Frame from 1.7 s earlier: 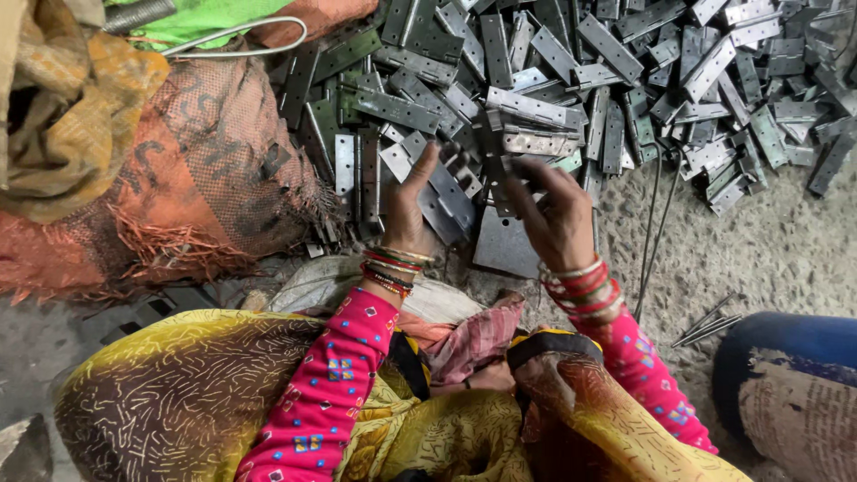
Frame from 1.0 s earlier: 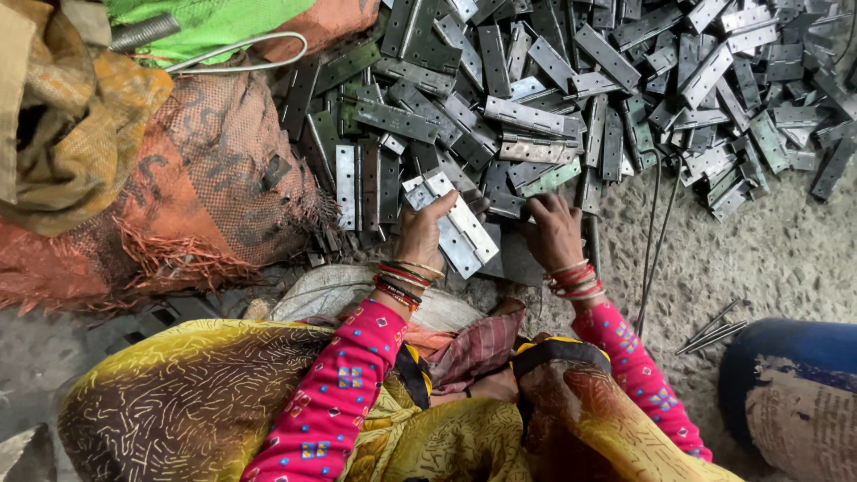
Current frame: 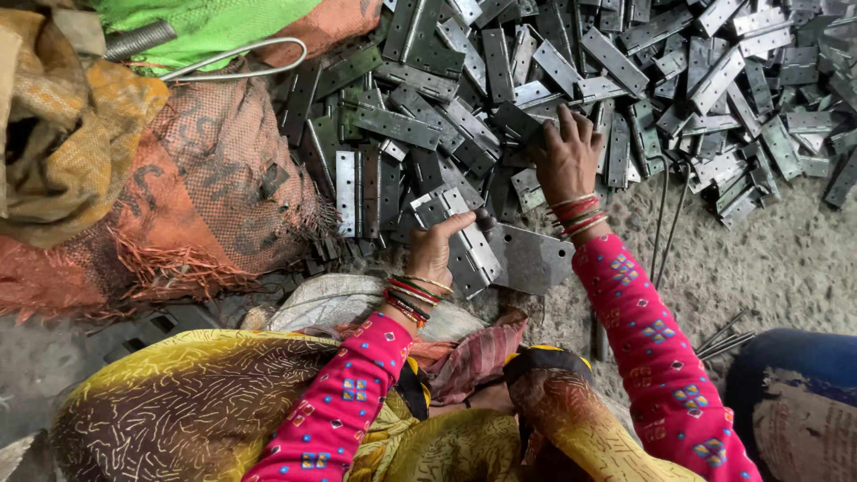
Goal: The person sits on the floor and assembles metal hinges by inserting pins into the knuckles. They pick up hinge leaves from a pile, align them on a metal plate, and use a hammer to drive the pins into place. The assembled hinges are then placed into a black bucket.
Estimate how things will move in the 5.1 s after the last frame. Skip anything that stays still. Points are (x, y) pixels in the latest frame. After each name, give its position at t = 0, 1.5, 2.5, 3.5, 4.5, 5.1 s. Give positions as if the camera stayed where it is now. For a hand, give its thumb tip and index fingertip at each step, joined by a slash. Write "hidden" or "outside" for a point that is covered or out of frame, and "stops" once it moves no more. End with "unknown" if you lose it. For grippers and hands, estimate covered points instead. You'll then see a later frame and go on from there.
steel hinge: hidden hidden hidden hidden (555, 227) (539, 249)
steel hinge: (522, 126) (546, 129) (552, 143) stops
right hand: (533, 151)/(545, 123) (551, 142)/(573, 122) (541, 291)/(539, 259) (554, 229)/(562, 225) (548, 225)/(561, 222) (537, 284)/(556, 248)

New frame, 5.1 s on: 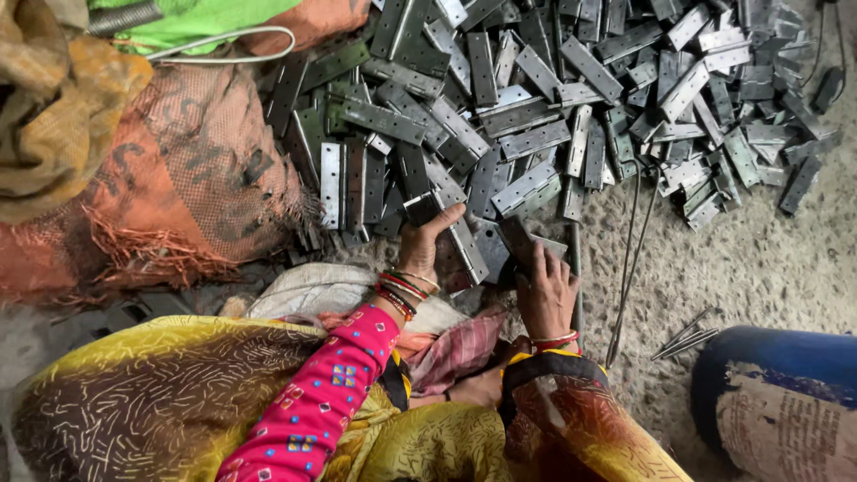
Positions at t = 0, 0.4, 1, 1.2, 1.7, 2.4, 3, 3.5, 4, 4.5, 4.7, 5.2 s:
stack of metal hinges: (447, 241) (445, 243) (447, 242) (443, 240) (439, 243) (446, 247) (449, 244) (447, 245) (447, 246) (446, 250) (454, 252) (475, 255)
steel hinge: (520, 245) (513, 250) (527, 254) (590, 231) (519, 249) (518, 257) (528, 248) (606, 245) (562, 243) (525, 247) (532, 248) (498, 239)
left hand: (457, 210)/(451, 208) (455, 212)/(451, 206) (452, 204)/(447, 204) (448, 200)/(451, 200) (443, 206)/(447, 203) (448, 209)/(455, 206) (453, 206)/(456, 206) (451, 209)/(456, 209) (454, 210)/(458, 212) (447, 212)/(456, 212) (458, 214)/(460, 214) (479, 234)/(475, 227)
right hand: (517, 278)/(536, 243) (516, 272)/(531, 250) (525, 269)/(541, 258) (582, 248)/(599, 244) (519, 270)/(529, 261) (521, 275)/(527, 256) (518, 286)/(528, 255) (583, 271)/(596, 248) (565, 277)/(570, 255) (530, 298)/(529, 265) (542, 287)/(543, 264) (509, 268)/(508, 261)

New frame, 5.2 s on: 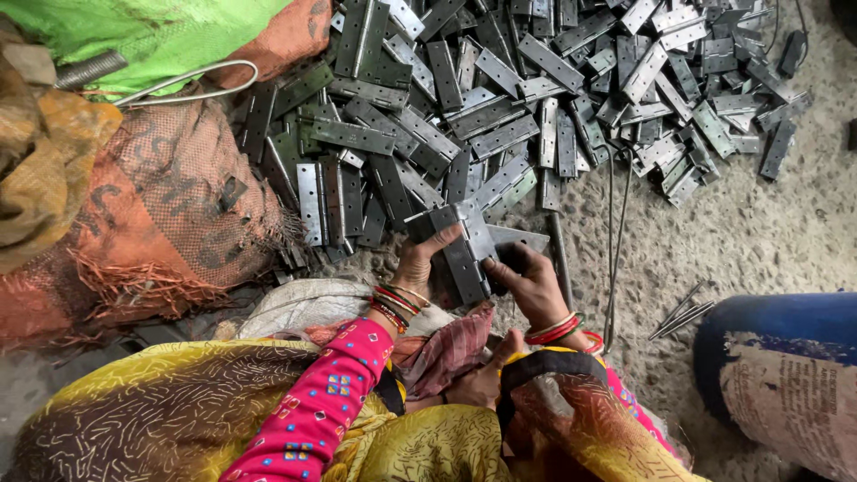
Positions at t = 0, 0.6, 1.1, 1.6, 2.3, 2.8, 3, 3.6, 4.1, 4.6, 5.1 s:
stack of metal hinges: (455, 252) (501, 242) (514, 254) stops
thick metal hammering rod: (560, 261) (557, 257) (584, 250) (559, 253) (714, 245) (596, 241) (785, 300) (585, 261) (656, 273) (581, 256) (602, 300)
left hand: (455, 231)/(452, 225) (521, 262)/(500, 222) (531, 270)/(512, 227) (527, 271)/(515, 229) (527, 269)/(512, 228) (526, 269)/(513, 230) (527, 269)/(513, 230) (526, 271)/(514, 230) (527, 270)/(517, 230) (530, 270)/(518, 231) (513, 246)/(509, 233)
right hand: (489, 261)/(488, 254) (550, 286)/(565, 278) (580, 288)/(568, 292) (565, 302)/(552, 299) (671, 308)/(651, 295) (601, 311)/(584, 306) (676, 359)/(647, 326) (554, 313)/(552, 308) (621, 335)/(606, 328) (584, 294)/(573, 307) (558, 282)/(554, 273)

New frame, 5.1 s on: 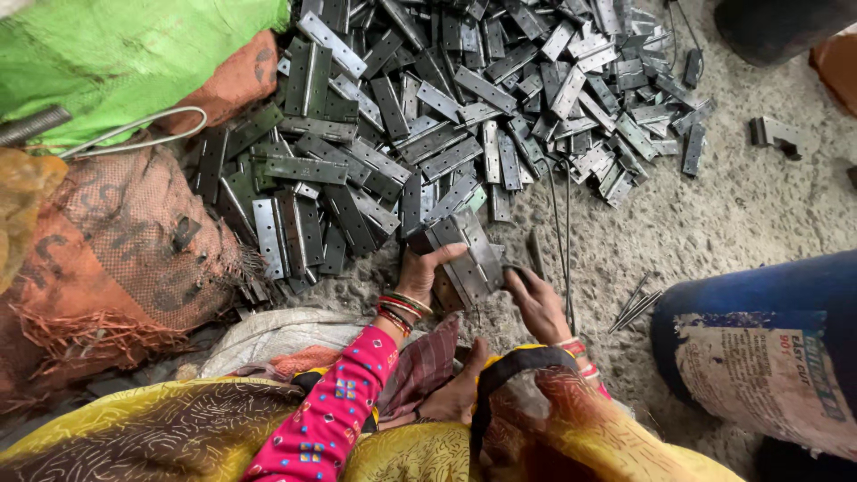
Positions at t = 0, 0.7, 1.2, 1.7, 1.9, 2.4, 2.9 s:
stack of metal hinges: (459, 257) (471, 268) (677, 249) outside hidden hidden hidden
left hand: (459, 250)/(454, 239) (470, 240)/(480, 242) (418, 218)/(444, 226) (374, 211)/(386, 216) (381, 226)/(389, 224) (385, 242)/(390, 239) (405, 234)/(411, 231)
right hand: (509, 279)/(506, 272) (496, 306)/(477, 280) (685, 299)/(649, 272) outside outside (624, 60)/(617, 64) (425, 209)/(428, 190)

